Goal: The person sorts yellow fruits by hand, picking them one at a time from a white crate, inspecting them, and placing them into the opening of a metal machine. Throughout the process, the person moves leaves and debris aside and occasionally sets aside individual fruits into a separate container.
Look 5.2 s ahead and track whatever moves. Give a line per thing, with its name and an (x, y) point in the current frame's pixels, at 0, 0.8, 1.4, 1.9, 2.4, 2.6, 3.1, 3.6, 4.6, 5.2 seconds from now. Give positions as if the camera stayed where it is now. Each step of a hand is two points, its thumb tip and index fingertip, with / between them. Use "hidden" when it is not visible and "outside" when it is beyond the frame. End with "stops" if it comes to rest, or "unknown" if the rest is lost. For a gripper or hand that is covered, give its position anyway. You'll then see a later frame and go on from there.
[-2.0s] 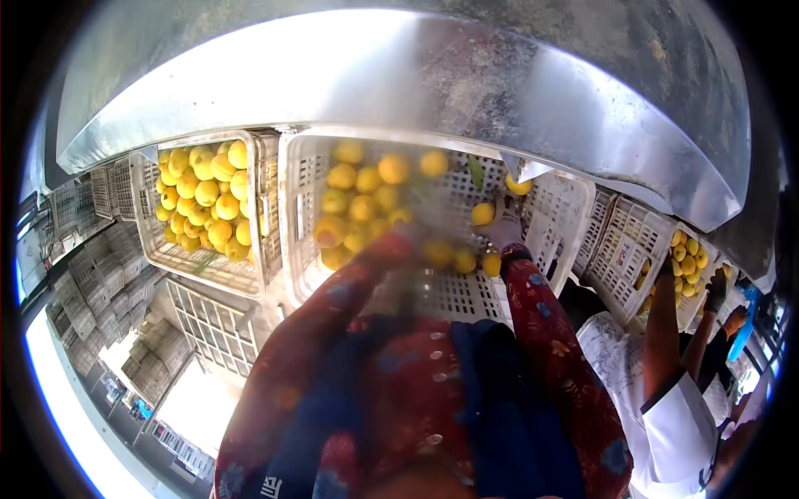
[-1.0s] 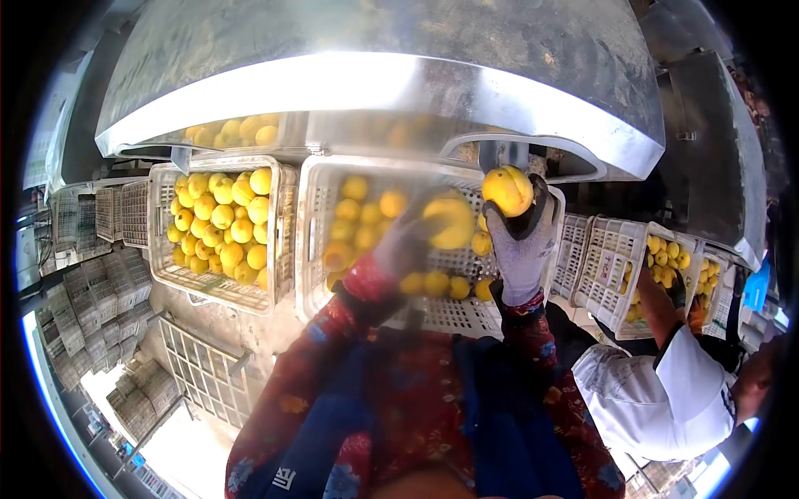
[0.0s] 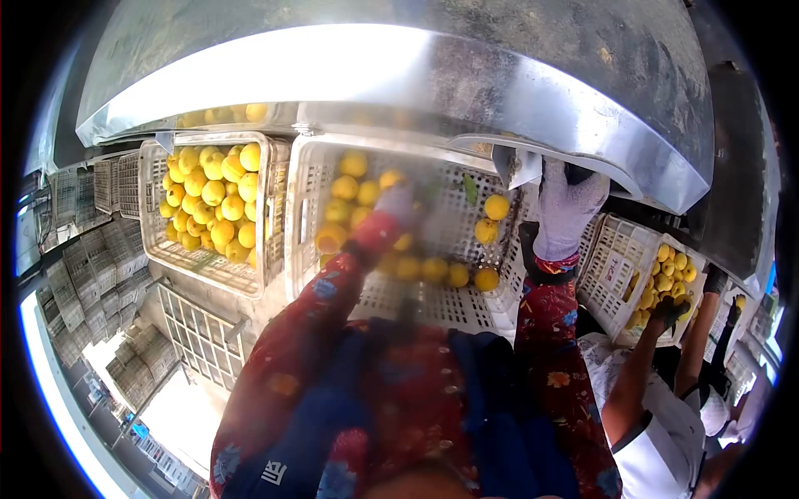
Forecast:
yellow fruit: (497, 207) (481, 226) (534, 141) hidden hidden hidden hidden hidden hidden hidden
yellow fruit: hidden (438, 213) (436, 216) (521, 184) hidden hidden hidden hidden hidden hidden
yellow fruit with dark spots: (486, 231) (486, 231) (486, 231) (486, 231) (486, 231) (486, 230) (487, 226) (541, 144) (525, 170) (511, 219)
orange-yellow fruit: (392, 181) (392, 181) (392, 181) (392, 181) (392, 181) (402, 186) (445, 208) (443, 212) (455, 205) (449, 215)
left hand: (423, 211)/(419, 188) (451, 235)/(445, 183) (420, 220)/(434, 173) (467, 226)/(479, 188) (406, 197)/(390, 169) (407, 195)/(396, 171) (441, 223)/(440, 185) (443, 241)/(435, 157) (452, 219)/(450, 168) (444, 213)/(474, 195)
right hand: (544, 154)/(572, 138) (467, 250)/(499, 209) (519, 144)/(569, 124) (497, 208)/(554, 181) (524, 210)/(551, 189) (478, 240)/(495, 228) (471, 246)/(508, 208) (521, 143)/(576, 133) (514, 190)/(562, 158) (492, 252)/(538, 205)

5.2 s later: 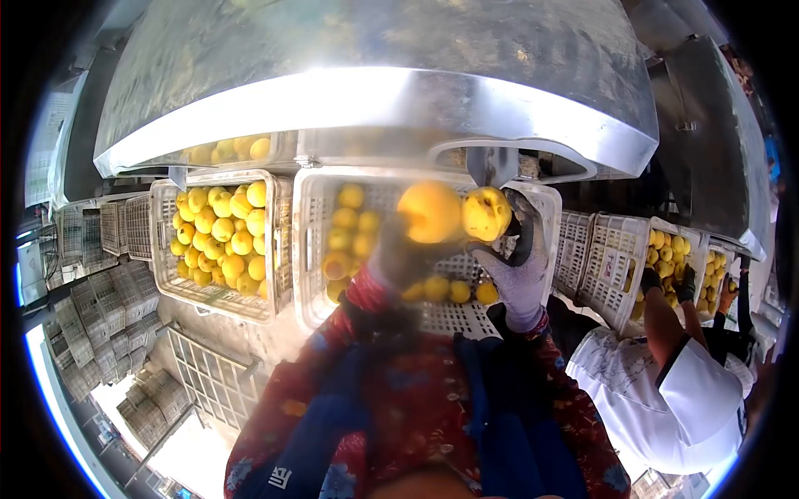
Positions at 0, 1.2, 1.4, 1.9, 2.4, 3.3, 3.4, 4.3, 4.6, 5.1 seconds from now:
orange-yellow fruit: (428, 212) (464, 208) (496, 169) hidden hidden hidden hidden hidden hidden hidden
yellow fruit: hidden hidden hidden (400, 258) (408, 256) (492, 164) hidden hidden hidden hidden
yellow fruit: hidden hidden hidden hidden hidden hidden hidden (437, 256) (485, 204) hidden
yellow fruit: hidden hidden hidden hidden hidden hidden hidden hidden (436, 243) (428, 219)
yellow fruit: hidden hidden hidden hidden hidden hidden hidden (409, 295) (406, 294) (394, 277)
left hand: (426, 215)/(453, 201) (460, 216)/(451, 176) (416, 221)/(416, 199) (371, 234)/(356, 208) (372, 246)/(366, 238) (376, 246)/(367, 245) (374, 247)/(365, 247) (417, 285)/(426, 245) (422, 272)/(433, 243) (425, 293)/(422, 252)
right hand: (473, 245)/(507, 197) (454, 236)/(496, 187) (479, 187)/(530, 158) (485, 184)/(508, 164) (398, 269)/(411, 239) (460, 161)/(532, 144) (470, 151)/(522, 128) (422, 285)/(454, 235) (463, 222)/(515, 189) (492, 196)/(532, 160)

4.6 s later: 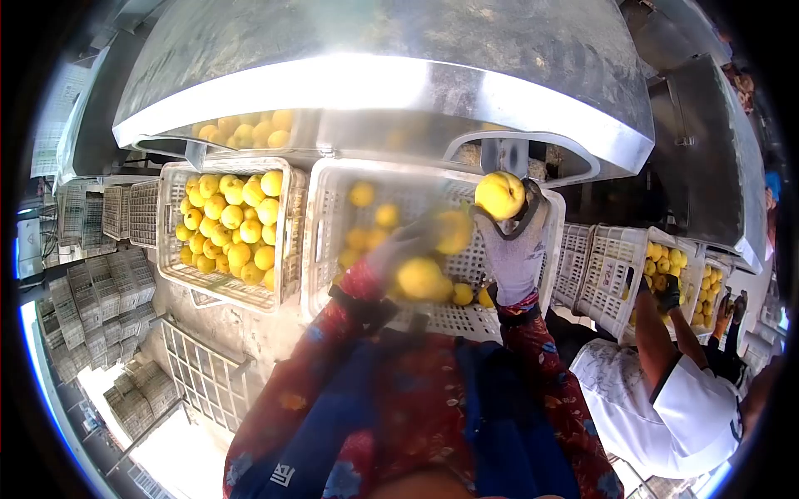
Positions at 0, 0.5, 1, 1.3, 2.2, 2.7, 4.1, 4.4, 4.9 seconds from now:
yellow fruit: (452, 231) (448, 204) (494, 184) hidden hidden hidden hidden hidden hidden
yellow fruit: (421, 278) (412, 258) (431, 253) (444, 207) (510, 152) hidden hidden hidden hidden
yellow fruit: hidden hidden hidden hidden hidden (404, 224) (522, 152) hidden hidden
yellow fruit: hidden hidden hidden hidden hidden hidden (456, 194) (489, 190) hidden
yellow fruit: (362, 195) (362, 195) (362, 195) (362, 195) (362, 195) (362, 195) (362, 195) (362, 195) (380, 205)
left hand: (437, 258)/(449, 230) (442, 275)/(441, 235) (453, 244)/(463, 201) (450, 222)/(449, 180) (412, 200)/(410, 184) (393, 218)/(382, 200) (459, 202)/(453, 168) (485, 213)/(482, 171) (380, 196)/(364, 192)
right hand: (478, 212)/(527, 183) (508, 186)/(544, 155) (476, 203)/(517, 170) (508, 144)/(547, 132) (493, 151)/(532, 138) (424, 242)/(435, 223) (507, 164)/(543, 140) (476, 213)/(516, 174) (492, 186)/(517, 166)

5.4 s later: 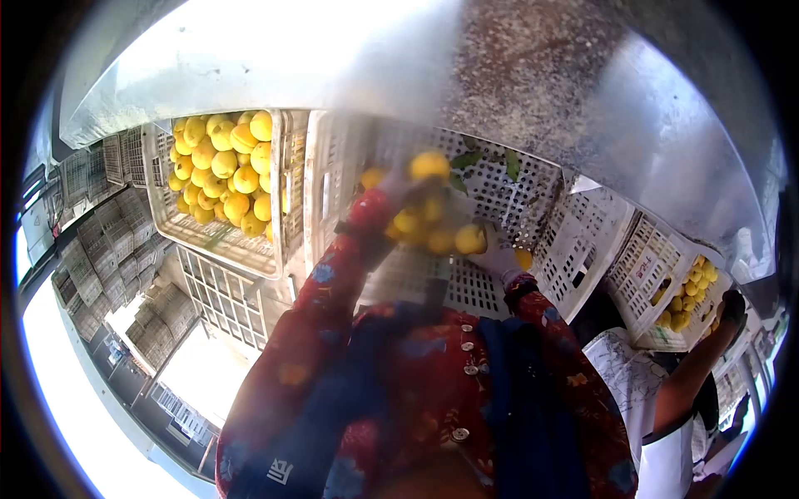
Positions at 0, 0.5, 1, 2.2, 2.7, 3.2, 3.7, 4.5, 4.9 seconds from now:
yellow fruit: (429, 168) (480, 235) (526, 185) hidden hidden hidden hidden hidden hidden
yellow fruit: (471, 240) (531, 259) hidden hidden hidden hidden hidden hidden hidden
yellow fruit: (486, 259) (486, 259) (486, 259) (486, 259) (486, 250) (515, 249) (613, 211) hidden hidden
yellow fruit: hidden hidden hidden hidden hidden (468, 206) (494, 241) (620, 153) hidden
bruised yellow fruit: hidden hidden hidden hidden hidden (450, 246) (470, 278) (511, 194) (544, 210)
left hand: (431, 174)/(428, 165) (480, 281)/(494, 222) (514, 218)/(527, 165) (456, 196)/(442, 180) (434, 198)/(437, 172) (446, 224)/(462, 197) (472, 274)/(500, 211) (508, 232)/(516, 164) (529, 218)/(533, 176)
right hand: (466, 258)/(479, 222) (509, 280)/(571, 250) (606, 250)/(673, 218) (597, 160)/(654, 154) (478, 257)/(491, 233) (540, 265)/(537, 220) (587, 213)/(652, 198) (599, 146)/(645, 136) (530, 278)/(609, 235)

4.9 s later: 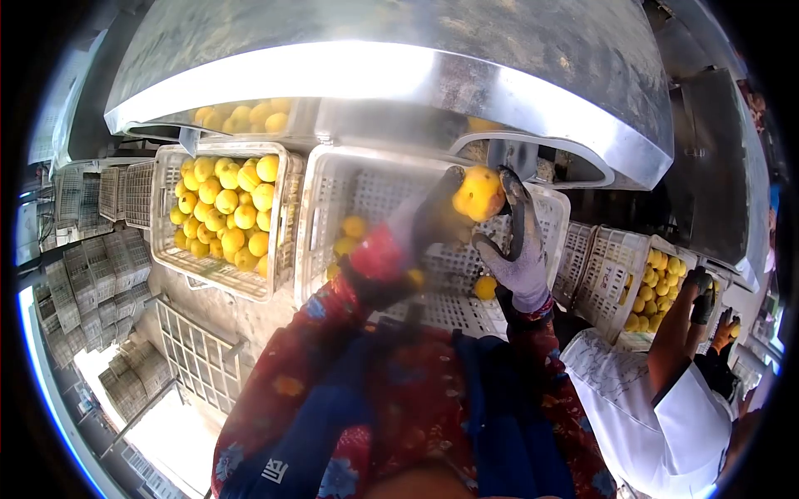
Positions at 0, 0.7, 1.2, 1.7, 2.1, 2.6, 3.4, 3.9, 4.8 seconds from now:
bruised yellow fruit: (479, 193) (525, 176) hidden hidden hidden hidden hidden hidden hidden
blemished yellow fruit: (484, 287) (484, 287) (484, 287) (470, 268) (474, 242) (529, 148) (521, 166) (454, 197) (525, 151)
yellow fruit: hidden hidden hidden (400, 226) (430, 234) (446, 203) (543, 233) (521, 158) hidden
left hand: (473, 210)/(474, 185) (458, 200)/(459, 187) (377, 226)/(369, 204) (405, 226)/(403, 212) (424, 248)/(430, 201) (430, 221)/(441, 185) (515, 197)/(506, 144) (468, 231)/(459, 176) (423, 203)/(425, 184)
right hand: (477, 237)/(515, 177) (505, 188)/(553, 171) (524, 182)/(540, 169) (465, 281)/(476, 255) (458, 274)/(494, 226) (509, 145)/(554, 130) (519, 252)/(573, 226) (501, 171)/(548, 150) (503, 150)/(552, 137)

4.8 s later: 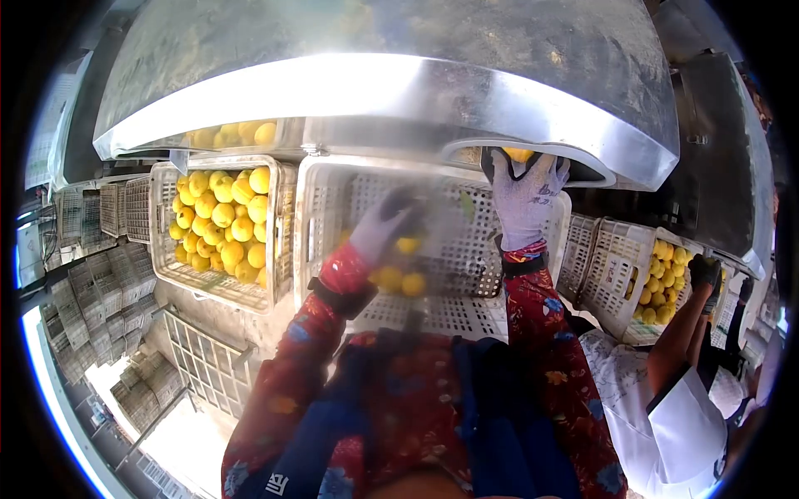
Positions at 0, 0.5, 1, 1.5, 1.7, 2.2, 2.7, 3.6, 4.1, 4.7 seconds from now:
yellow fruit: (406, 245) (406, 245) (436, 236) (512, 170) (513, 144) hidden hidden hidden hidden hidden
yellow fruit: (413, 284) (413, 284) (413, 284) (413, 284) (413, 284) (413, 284) (419, 280) (475, 317) (474, 338) (507, 183)
orange-yellow fruit: hidden (382, 254) (382, 254) (382, 254) (382, 254) (382, 254) (382, 254) (382, 254) (414, 331) (403, 278)
left hand: (414, 212)/(417, 190) (380, 257)/(369, 239) (378, 265)/(369, 239) (375, 270)/(367, 246) (374, 270)/(367, 248) (375, 261)/(370, 238) (371, 262)/(366, 239) (399, 270)/(400, 236) (421, 349)/(423, 291) (415, 300)/(416, 246)
right hand: (495, 152)/(547, 136) (430, 243)/(445, 216) (435, 257)/(445, 216) (496, 189)/(541, 166) (500, 157)/(547, 146) (418, 286)/(420, 264) (416, 287)/(414, 279) (470, 339)/(479, 298) (458, 363)/(497, 319) (484, 202)/(539, 174)

